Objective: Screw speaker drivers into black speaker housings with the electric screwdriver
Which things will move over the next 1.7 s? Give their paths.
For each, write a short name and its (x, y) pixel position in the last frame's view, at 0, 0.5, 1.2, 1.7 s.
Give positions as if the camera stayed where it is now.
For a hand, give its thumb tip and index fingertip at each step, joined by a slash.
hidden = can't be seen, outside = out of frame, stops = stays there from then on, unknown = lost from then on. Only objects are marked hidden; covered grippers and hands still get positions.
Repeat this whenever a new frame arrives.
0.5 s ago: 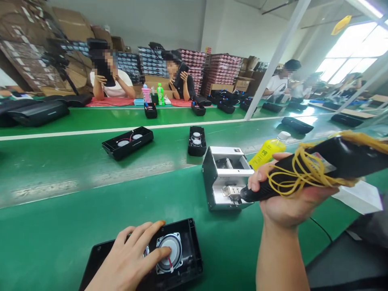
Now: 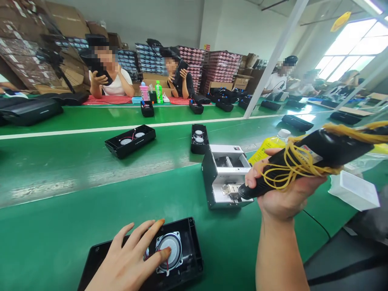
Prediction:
black electric screwdriver with yellow rubber bands: hidden (228, 182) (212, 186) (209, 188)
left hand: (158, 277)/(164, 253) (152, 285)/(169, 252) (150, 279)/(169, 252) (149, 278)/(169, 251)

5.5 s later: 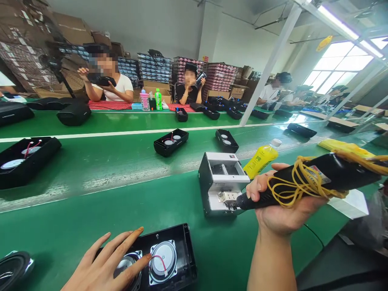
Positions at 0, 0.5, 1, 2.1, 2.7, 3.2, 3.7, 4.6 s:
black electric screwdriver with yellow rubber bands: (306, 179) (291, 188) (186, 209) (148, 204) (145, 211) (167, 202) (276, 179) (218, 202)
black speaker housing with two drivers: hidden (143, 269) (149, 269) (152, 269) (153, 267) (151, 268) (164, 267) (166, 264)
right hand: (339, 198)/(273, 169) (336, 200)/(269, 167) (206, 204)/(184, 172) (165, 191)/(138, 186) (163, 214)/(129, 210) (183, 209)/(154, 187) (337, 187)/(267, 161) (240, 189)/(216, 165)

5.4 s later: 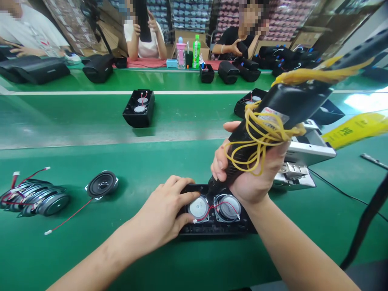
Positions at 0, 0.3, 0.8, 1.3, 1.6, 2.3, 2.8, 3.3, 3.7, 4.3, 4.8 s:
black electric screwdriver with yellow rubber bands: (258, 133) (254, 135) (243, 150) (240, 155) hidden outside outside outside outside (329, 138) (208, 137)
left hand: (191, 213)/(201, 198) (191, 214)/(202, 198) (188, 212)/(200, 200) (185, 210)/(201, 200) (185, 209)/(197, 195) (183, 223)/(194, 203) (180, 223)/(192, 206) (176, 222)/(191, 206) (176, 221)/(190, 206) (177, 232)/(193, 214) (184, 235)/(196, 210)
right hand: (287, 134)/(227, 128) (275, 140)/(222, 130) (261, 159)/(210, 150) (253, 160)/(204, 155) unknown

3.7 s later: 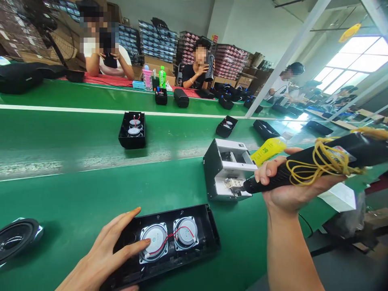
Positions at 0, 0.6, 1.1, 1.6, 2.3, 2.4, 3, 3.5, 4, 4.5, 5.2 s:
black electric screwdriver with yellow rubber bands: (306, 166) (228, 173) (139, 180) (132, 181) (121, 202) (123, 200) (136, 193) (304, 160) (301, 158) (312, 168) (268, 232)
left hand: (127, 267)/(146, 242) (128, 283)/(148, 251) (136, 284)/(152, 245) (139, 281)/(152, 243) (138, 280)/(152, 243) (139, 281)/(152, 242) (134, 280)/(151, 246) (154, 273)/(177, 234) (165, 262)/(183, 232) (162, 265)/(186, 234) (174, 272)/(185, 235)

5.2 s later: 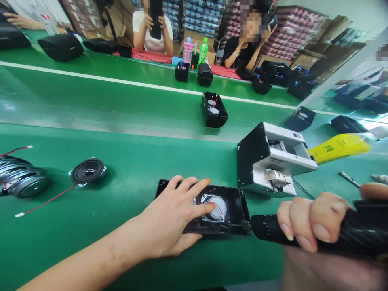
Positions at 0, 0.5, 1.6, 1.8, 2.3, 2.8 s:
black electric screwdriver with yellow rubber bands: (349, 232) (317, 221) (301, 235) (306, 235) (324, 236) outside
left hand: (200, 234)/(213, 209) (200, 235)/(213, 209) (203, 234)/(212, 209) (204, 235)/(212, 209) (203, 233)/(214, 209) (193, 220)/(216, 205)
right hand: outside/(367, 189) outside/(324, 188) (331, 270)/(309, 220) unknown

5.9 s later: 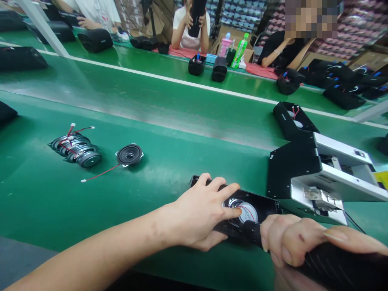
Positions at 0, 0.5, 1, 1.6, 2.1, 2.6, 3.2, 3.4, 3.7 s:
black electric screwdriver with yellow rubber bands: (333, 263) (338, 270) hidden hidden outside outside (355, 245) (349, 249) (337, 259)
left hand: (227, 234)/(239, 213) (224, 233)/(240, 212) (207, 223)/(231, 210) (211, 205)/(226, 211) (210, 205)/(224, 213) (216, 234)/(229, 211) stops
right hand: (327, 223)/(301, 267) (331, 231)/(294, 274) unknown

